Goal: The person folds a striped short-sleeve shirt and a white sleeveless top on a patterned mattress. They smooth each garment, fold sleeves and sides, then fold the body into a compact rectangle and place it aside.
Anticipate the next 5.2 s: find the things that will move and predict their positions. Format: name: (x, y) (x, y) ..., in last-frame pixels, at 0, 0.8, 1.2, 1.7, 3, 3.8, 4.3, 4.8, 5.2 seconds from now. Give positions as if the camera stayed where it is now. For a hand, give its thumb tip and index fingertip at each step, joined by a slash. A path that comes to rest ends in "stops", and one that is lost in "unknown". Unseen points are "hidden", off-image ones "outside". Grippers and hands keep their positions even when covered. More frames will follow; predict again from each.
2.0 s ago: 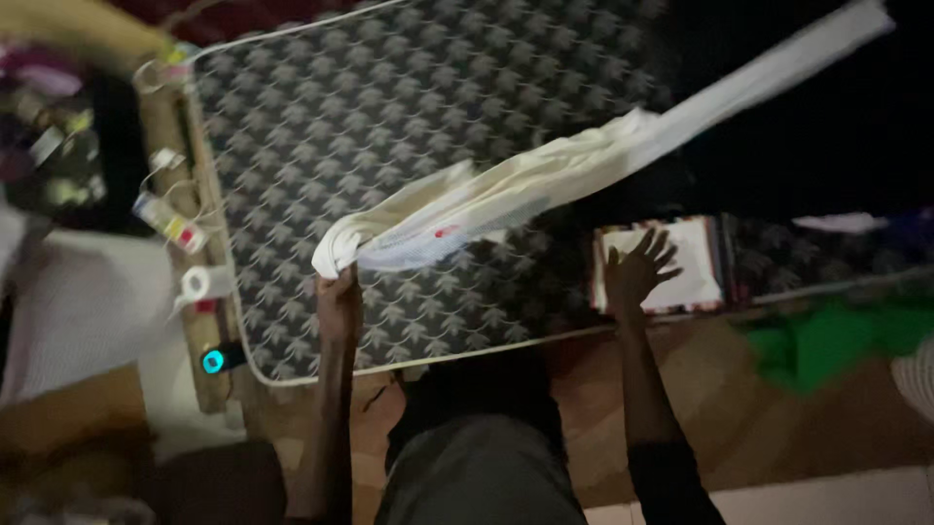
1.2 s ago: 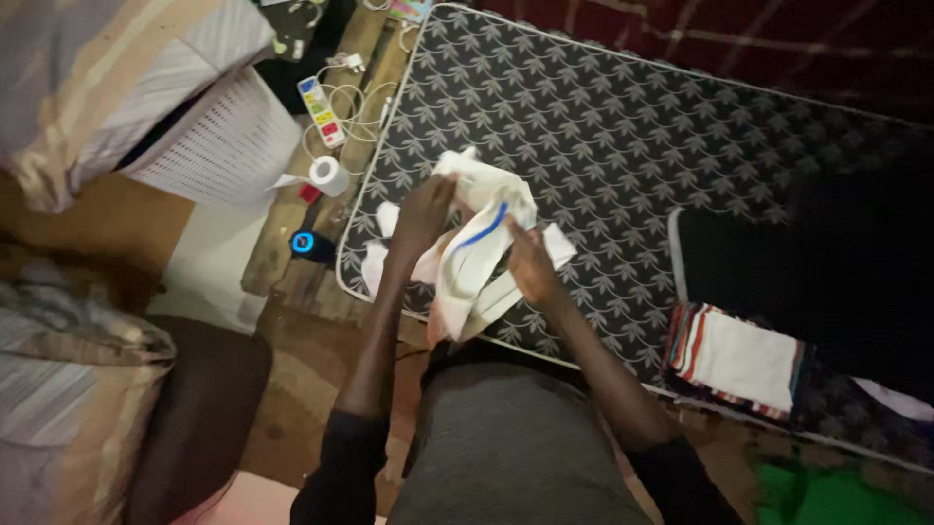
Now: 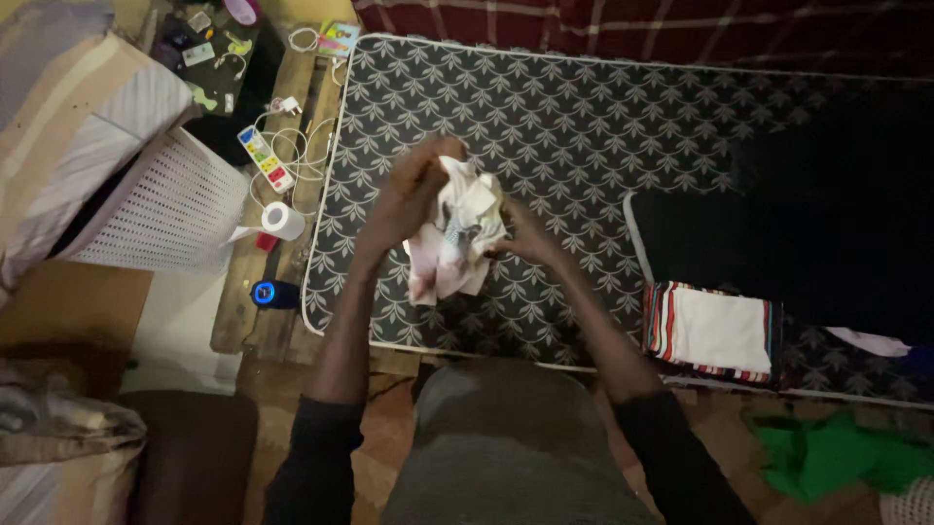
white long-sleeve shirt: (457, 230) (471, 193) (521, 207) (498, 194) (493, 134) (481, 183) (474, 180) (477, 182) (475, 189)
left hand: (446, 163)/(459, 154) (300, 156)/(263, 131) (332, 138)/(333, 126) (316, 113)/(312, 116) (375, 57)/(358, 39) (412, 257)/(398, 262) (393, 260)/(382, 269) (398, 277)/(393, 292) (386, 290)/(377, 294)
right hand: (491, 246)/(491, 202) (669, 156)/(684, 150) (695, 193)/(726, 172) (745, 184)/(755, 184) (641, 40)/(643, 31) (565, 247)/(573, 250) (571, 265)/(573, 263) (571, 273)/(568, 281) (565, 284)/(564, 291)

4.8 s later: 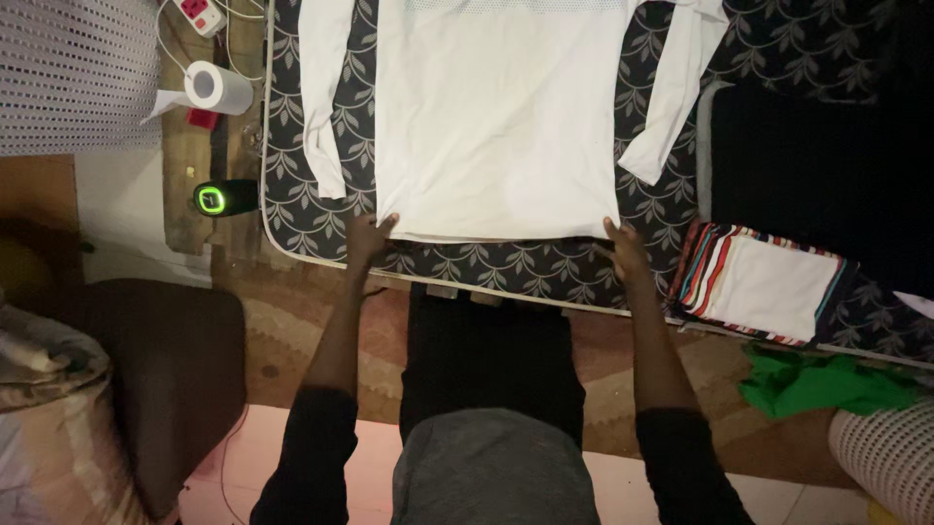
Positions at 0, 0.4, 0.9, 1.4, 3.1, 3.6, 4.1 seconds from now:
white long-sleeve shirt: (499, 88) (494, 95) (493, 95) (484, 85) (513, 76) (495, 57) (488, 57)
left hand: (396, 215)/(391, 230) (383, 228)/(373, 230) (289, 179)/(291, 187) (162, 172)/(159, 173) (407, 35)/(403, 23) (410, 38)/(403, 27) (404, 43)/(404, 20)
right hand: (609, 219)/(602, 224) (598, 229)/(596, 234) (608, 246)/(610, 251) (548, 214)/(549, 215) outside unknown

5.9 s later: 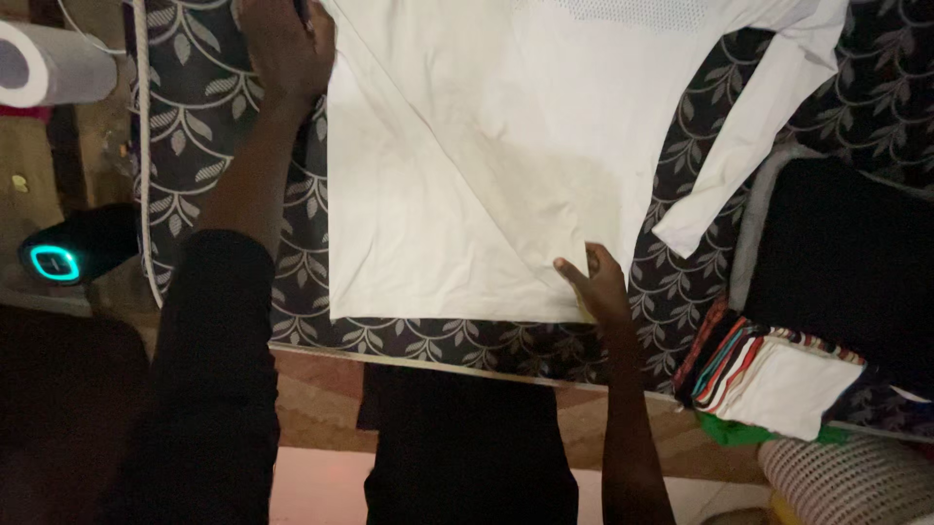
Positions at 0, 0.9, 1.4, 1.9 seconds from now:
white long-sleeve shirt: (504, 102) (500, 69) (483, 72) (467, 70)
left hand: (315, 7)/outside outside (337, 16)/outside outside
right hand: (557, 261)/(578, 246) (593, 181)/(606, 180) unknown

